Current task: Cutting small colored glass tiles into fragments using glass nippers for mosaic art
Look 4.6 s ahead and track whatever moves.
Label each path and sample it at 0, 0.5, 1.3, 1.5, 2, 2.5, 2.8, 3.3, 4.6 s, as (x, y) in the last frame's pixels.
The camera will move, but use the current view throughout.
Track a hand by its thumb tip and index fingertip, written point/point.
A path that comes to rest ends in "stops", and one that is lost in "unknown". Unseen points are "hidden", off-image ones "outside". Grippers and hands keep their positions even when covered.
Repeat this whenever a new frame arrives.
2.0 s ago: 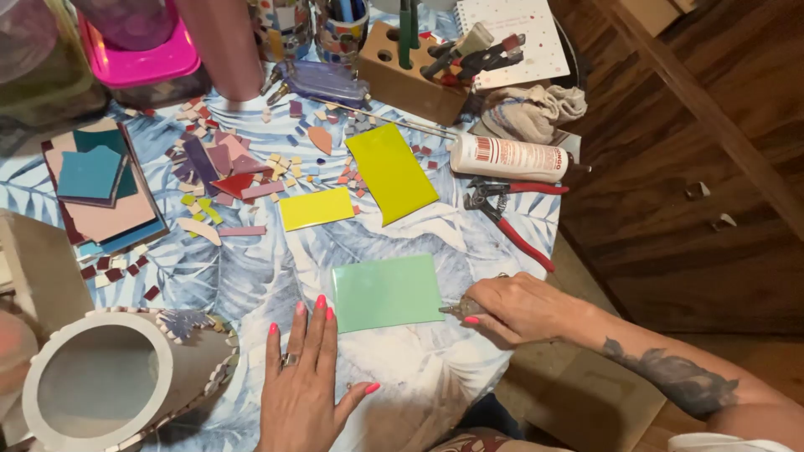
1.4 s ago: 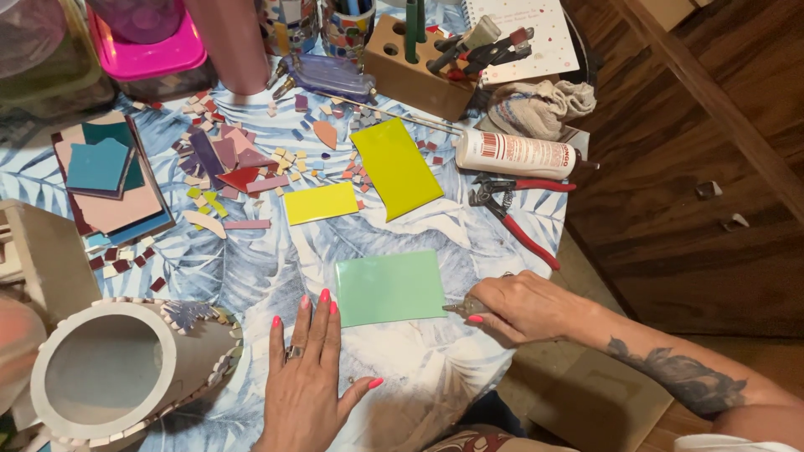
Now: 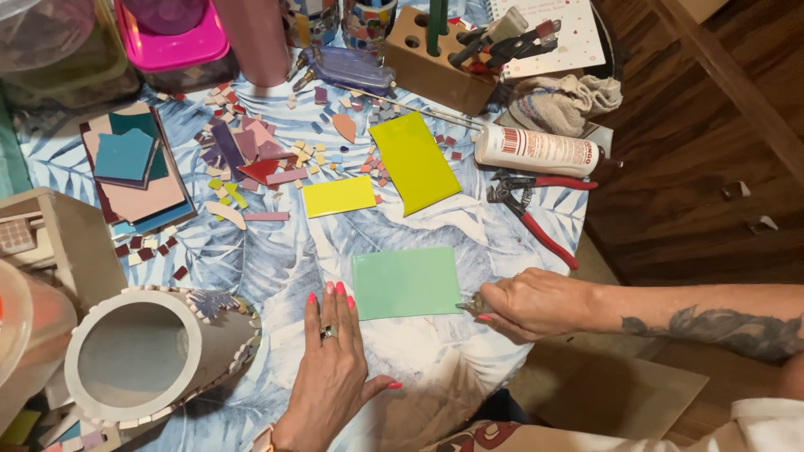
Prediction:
clear-handled glass cutter: (481, 303) (476, 303) (465, 304) (461, 304) (455, 305) (443, 305) (438, 305) (425, 307) (399, 308)
left hand: (398, 383)/(351, 299) (397, 383)/(352, 299) (400, 381)/(351, 298) (400, 381)/(351, 299) (401, 379)/(351, 298) (402, 378)/(351, 299) (400, 379)/(351, 300) (399, 381)/(349, 300) (402, 401)/(346, 302)
right hand: (482, 321)/(503, 305) (476, 322)/(493, 303) (464, 322)/(484, 307) (461, 323)/(480, 306) (454, 324)/(474, 307) (443, 325)/(464, 308) (439, 325)/(458, 310) (425, 328)/(446, 312) (400, 328)/(422, 310)

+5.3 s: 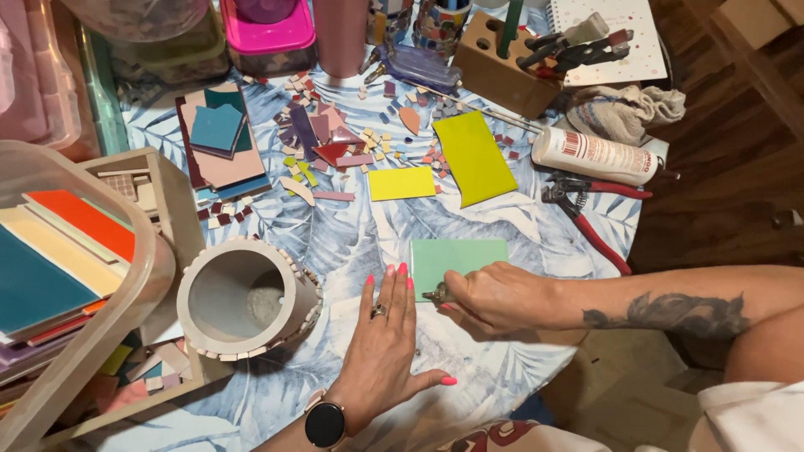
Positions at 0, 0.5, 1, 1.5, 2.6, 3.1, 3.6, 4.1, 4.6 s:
mint green glass tile: (457, 265) (457, 265) (457, 265) (457, 265) (457, 265) (452, 267) (433, 220) (459, 202) (450, 198)
clear-handled glass cutter: (445, 293) (442, 296) (515, 271) (497, 298) (558, 236) (568, 221) stops
black-handled breaking pliers: (562, 43) (562, 43) (562, 43) (562, 43) (562, 43) (562, 43) (562, 43) (564, 35) (662, 97)
left hand: (454, 380)/(412, 282) (456, 380)/(416, 283) (458, 379)/(414, 286) (462, 375)/(422, 282) (450, 303)/(435, 230) (459, 295)/(443, 229) (471, 201)/(459, 174) (418, 163)/(496, 149) (400, 145)/(478, 134)
right hand: (444, 308)/(462, 295) (438, 311)/(457, 296) (513, 269)/(502, 244) (510, 307)/(509, 287) (558, 200)/(545, 185) (489, 306)/(479, 247) (528, 272)/(514, 211) (529, 41)/(537, 49) (636, 100)/(608, 100)

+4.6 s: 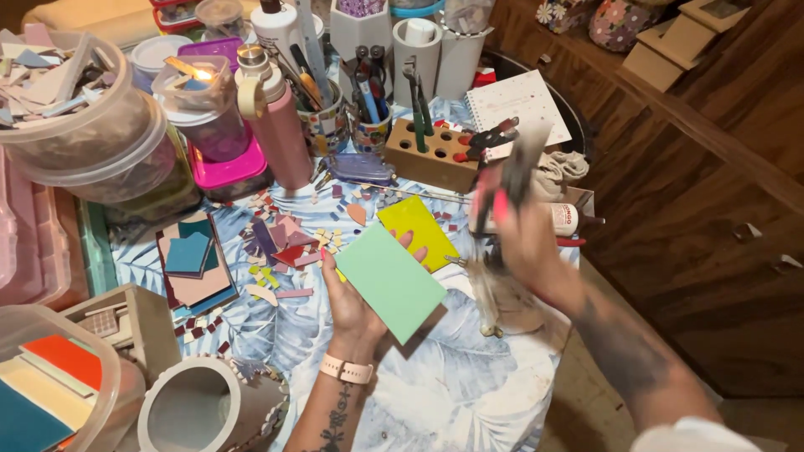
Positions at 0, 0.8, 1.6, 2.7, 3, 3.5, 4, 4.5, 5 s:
mint green glass tile: (389, 282) (372, 266) (401, 273) (402, 273) (397, 292) (395, 296) (399, 294) (350, 301) (372, 343)
black-handled breaking pliers: (509, 188) (469, 363) (466, 345) (471, 332) (467, 346) (463, 346) (471, 339) (488, 332) (479, 339)
thin mint tile strip: hidden hidden hidden hidden hidden hidden (413, 336) (437, 359) (436, 337)
left hand: (321, 255)/(391, 230) (287, 257)/(354, 220) (325, 264)/(387, 227) (339, 255)/(382, 231) (329, 278)/(376, 247) (326, 283)/(369, 256) (345, 291)/(380, 261) (333, 320)/(326, 309) (389, 355)/(352, 322)
right hand: (487, 195)/(475, 194) (477, 384)/(497, 392) (477, 368)/(487, 371) (488, 343)/(481, 347) (476, 382)/(491, 367) (476, 369)/(492, 366) (495, 357)/(476, 348) (521, 337)/(493, 329) (497, 360)/(501, 348)

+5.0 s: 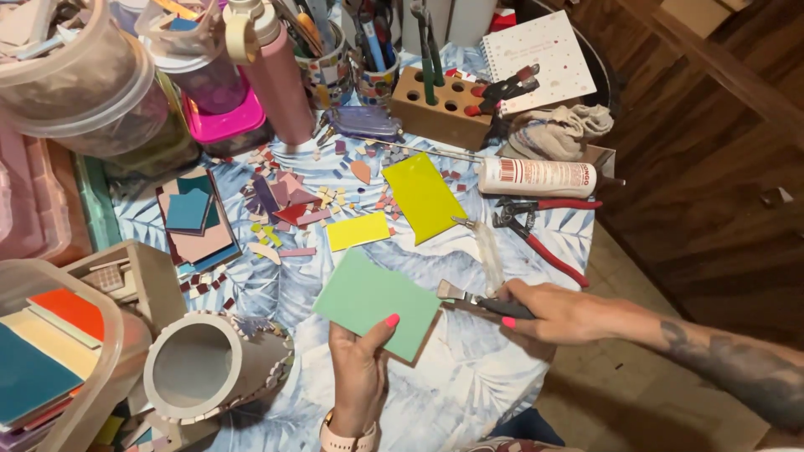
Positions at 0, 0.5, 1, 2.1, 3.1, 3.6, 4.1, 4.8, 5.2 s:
mint green glass tile: (377, 304) (363, 315) (375, 317) (385, 322) (375, 322) (372, 323) (368, 323) (377, 312) (385, 322)
black-handled breaking pliers: (486, 303) (496, 307) (492, 310) (484, 311) (478, 313) (471, 311) (468, 311) (487, 317) (490, 308)
left hand: (393, 318)/(356, 283) (370, 315)/(357, 275) (381, 317)/(374, 282) (392, 323)/(385, 289) (342, 322)/(374, 273) (336, 310)/(373, 287) (335, 311)/(366, 284) (339, 298)/(369, 266) (343, 301)/(389, 270)
right hand: (504, 324)/(509, 312) (512, 335)/(529, 329) (511, 337)/(509, 341) (502, 334)/(516, 334) (494, 340)/(503, 321) (509, 331)/(504, 333) (510, 330)/(498, 337) (505, 339)/(495, 354) (516, 342)/(521, 331)

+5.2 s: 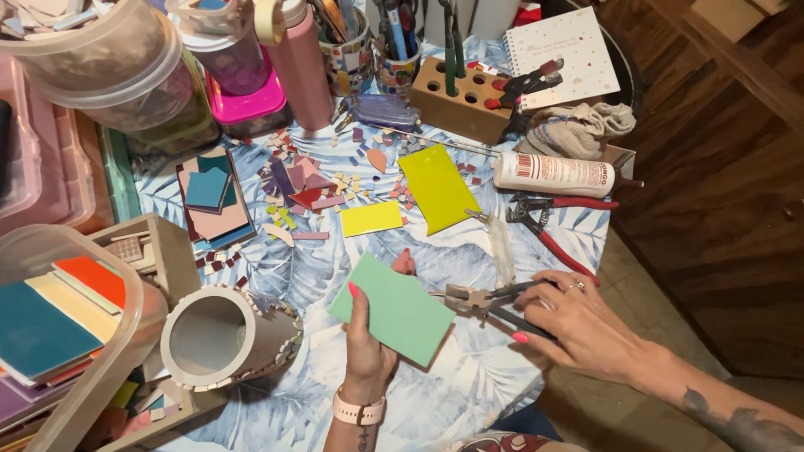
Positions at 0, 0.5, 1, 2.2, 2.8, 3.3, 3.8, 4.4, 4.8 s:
mint green glass tile: (393, 309) (412, 319) (419, 322) (414, 324) (397, 301) (22, 249) outside outside (25, 306)
black-handled breaking pliers: (498, 304) (501, 319) (496, 329) (484, 330) (489, 330) (495, 322) (494, 322) (503, 307) (498, 306)
left hand: (354, 285)/(400, 259) (382, 290)/(414, 269) (393, 292)/(438, 281) (386, 290)/(429, 279) (410, 278)/(409, 274) outside outside outside (41, 301)/outside
right hand: (522, 339)/(527, 328) (526, 341)/(501, 346) (515, 350)/(502, 358) (496, 355)/(481, 325) (507, 346)/(480, 315) (512, 337)/(483, 311) (512, 338)/(483, 310) (521, 326)/(493, 297) (515, 326)/(489, 300)

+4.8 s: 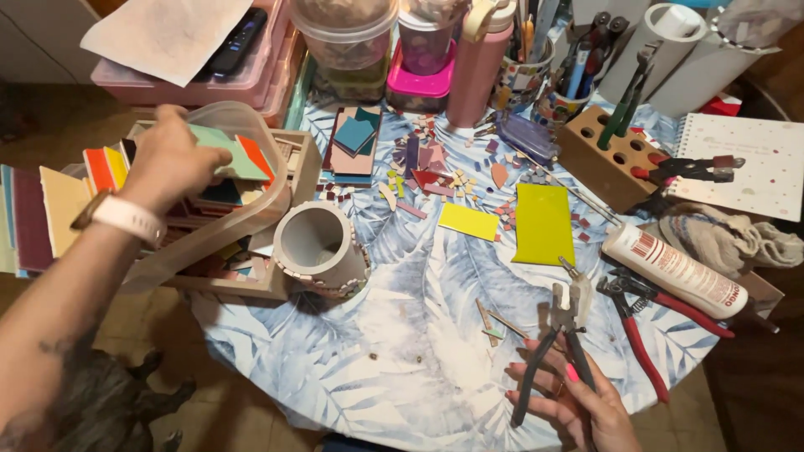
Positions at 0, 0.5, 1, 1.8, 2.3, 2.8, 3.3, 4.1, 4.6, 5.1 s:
mint green glass tile: (224, 152) (245, 149) (240, 162) stops
black-handled breaking pliers: (559, 343) (564, 345) (653, 289) (694, 115) (665, 113) (660, 106) (633, 130) stops
thin mint tile strip: (509, 325) (509, 325) (509, 325) (509, 325) (509, 325) (509, 325) (509, 325) (504, 332) (487, 293) (473, 333)
thin mint tile strip: (485, 318) (485, 318) (485, 318) (485, 318) (485, 318) (485, 318) (485, 318) (471, 326) (450, 310) (466, 316)
left hand: (232, 154)/(187, 121) (239, 159)/(209, 108) (365, 242)/(376, 204) (457, 338)/(460, 324) (454, 349)/(460, 329) (455, 345)/(457, 331) (454, 325)/(465, 308) (479, 327)/(471, 318) (465, 290)/(462, 290) (469, 280)/(482, 301)
right hand: (566, 371)/(549, 337) (575, 375)/(559, 339) (641, 326)/(663, 284) (659, 124)/(689, 92) (654, 114)/(669, 87) (634, 132)/(645, 106) (563, 249)/(574, 233) (513, 347)/(516, 335) (495, 313)/(498, 300) (516, 327)/(519, 309)

